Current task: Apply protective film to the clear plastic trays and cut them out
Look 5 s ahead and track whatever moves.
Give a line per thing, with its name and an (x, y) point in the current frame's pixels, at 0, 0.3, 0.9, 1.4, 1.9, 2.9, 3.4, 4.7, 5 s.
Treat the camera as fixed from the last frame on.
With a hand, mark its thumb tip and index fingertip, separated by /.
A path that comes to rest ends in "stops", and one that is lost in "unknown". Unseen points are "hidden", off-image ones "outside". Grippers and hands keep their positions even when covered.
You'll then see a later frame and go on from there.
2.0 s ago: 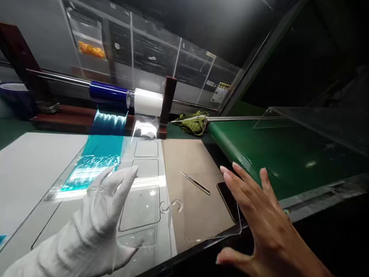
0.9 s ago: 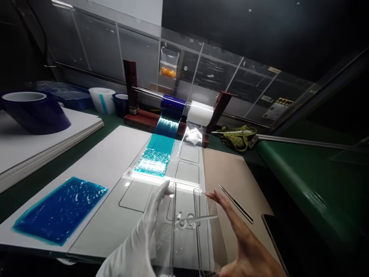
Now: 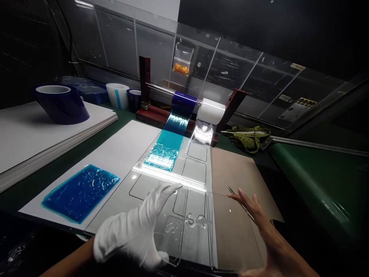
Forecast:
clear plastic tray: (170, 225) (167, 231) (177, 203) (177, 218) (186, 258) (209, 268) (205, 242) (186, 201) (182, 200)
clear plastic tray: (235, 232) (240, 236) (224, 168) stops
slim metal craft knife: (232, 192) (232, 192) (232, 192) (240, 199) (242, 216) outside (266, 245) (236, 201) (236, 201)
curly clear plastic sprue: (196, 221) (197, 231) (210, 161) stops
left hand: (157, 253)/(174, 182) (157, 249)/(184, 187) (182, 217)/(170, 175) (185, 225)/(180, 185) (194, 253)/(194, 224) (200, 242)/(220, 223) (200, 263)/(204, 202) unknown
right hand: (235, 269)/(244, 194) (240, 270)/(240, 197) (224, 177)/(237, 157) (236, 192)/(235, 198) unknown

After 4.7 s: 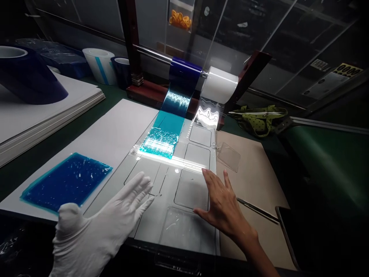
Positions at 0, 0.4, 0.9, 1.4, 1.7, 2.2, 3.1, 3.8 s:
clear plastic tray: (229, 157) (229, 157) (229, 157) (230, 158) (275, 182) (193, 218) (184, 234) (189, 216)
curly clear plastic sprue: (216, 147) (216, 147) (216, 147) (222, 145) (262, 155) (210, 192) (201, 234) (208, 207)
right hand: (198, 205)/(201, 170) (195, 203)/(196, 170) (200, 182)/(215, 153) (228, 139)/(224, 143) (269, 155)/(270, 162) (216, 200)/(221, 223) (210, 217)/(202, 238) (215, 206)/(211, 214)

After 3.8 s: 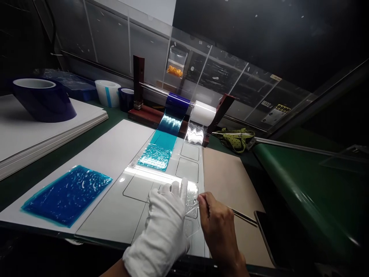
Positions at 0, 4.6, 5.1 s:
clear plastic tray: (182, 219) (189, 261) (198, 261)
slim metal craft knife: (243, 217) (199, 275) outside
left hand: (177, 225)/(180, 182) (176, 244)/(199, 216) outside/(211, 223)
right hand: (201, 197)/(199, 207) outside unknown

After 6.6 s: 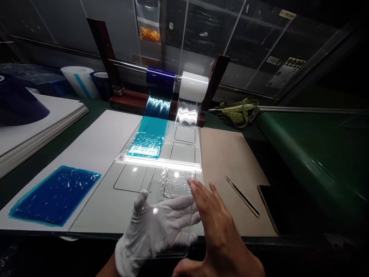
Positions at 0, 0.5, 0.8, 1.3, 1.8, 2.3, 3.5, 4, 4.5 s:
clear plastic tray: (170, 219) (180, 184) (185, 156) (183, 152) stops
plastic tray on blue film: (146, 145) (146, 145) (146, 145) (146, 145) (146, 145) (146, 146) (98, 224) (107, 216) (107, 216)
slim metal craft knife: (242, 196) (242, 196) (242, 196) (242, 196) (242, 196) (242, 196) (242, 196) (238, 189) (202, 201)
blue protective film strip on roll: (154, 125) (154, 125) (154, 125) (154, 125) (154, 125) (153, 124) (134, 157) (140, 152) (140, 152)
left hand: (147, 189)/(194, 193) (126, 177)/(168, 176) (94, 187)/(142, 175) (94, 169)/(138, 165) (128, 135)/(125, 133) (142, 123)/(139, 126) (82, 236)/(49, 261) unknown
right hand: (175, 257)/(195, 186) (183, 198)/(190, 158) (188, 164)/(192, 136) (184, 161)/(184, 134) (184, 162)/(192, 134) (188, 185)/(199, 154) unknown

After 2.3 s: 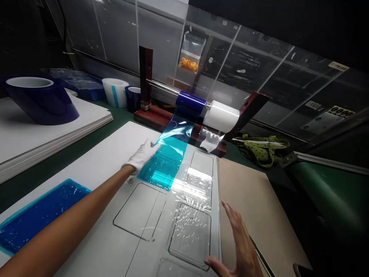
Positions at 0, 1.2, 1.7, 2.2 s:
plastic tray on blue film: (160, 171) outside outside outside
slim metal craft knife: (261, 257) (261, 257) (264, 259) (216, 268)
blue protective film strip on roll: (172, 146) (146, 187) (153, 180) (153, 180)
left hand: (163, 146)/(158, 147) outside unknown

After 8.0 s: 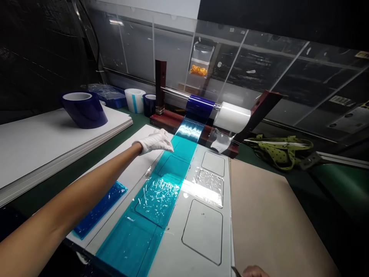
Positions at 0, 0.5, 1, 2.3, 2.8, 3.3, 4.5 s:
plastic tray on blue film: (131, 246) (131, 246) (131, 246) (76, 211) (78, 201) (83, 200) (83, 200)
slim metal craft knife: hidden hidden (157, 221) hidden hidden hidden (210, 198)
left hand: (175, 152)/(171, 151) (149, 155)/(147, 150) (114, 233)/(107, 226) (44, 224)/(58, 222) (58, 193)/(69, 194) unknown

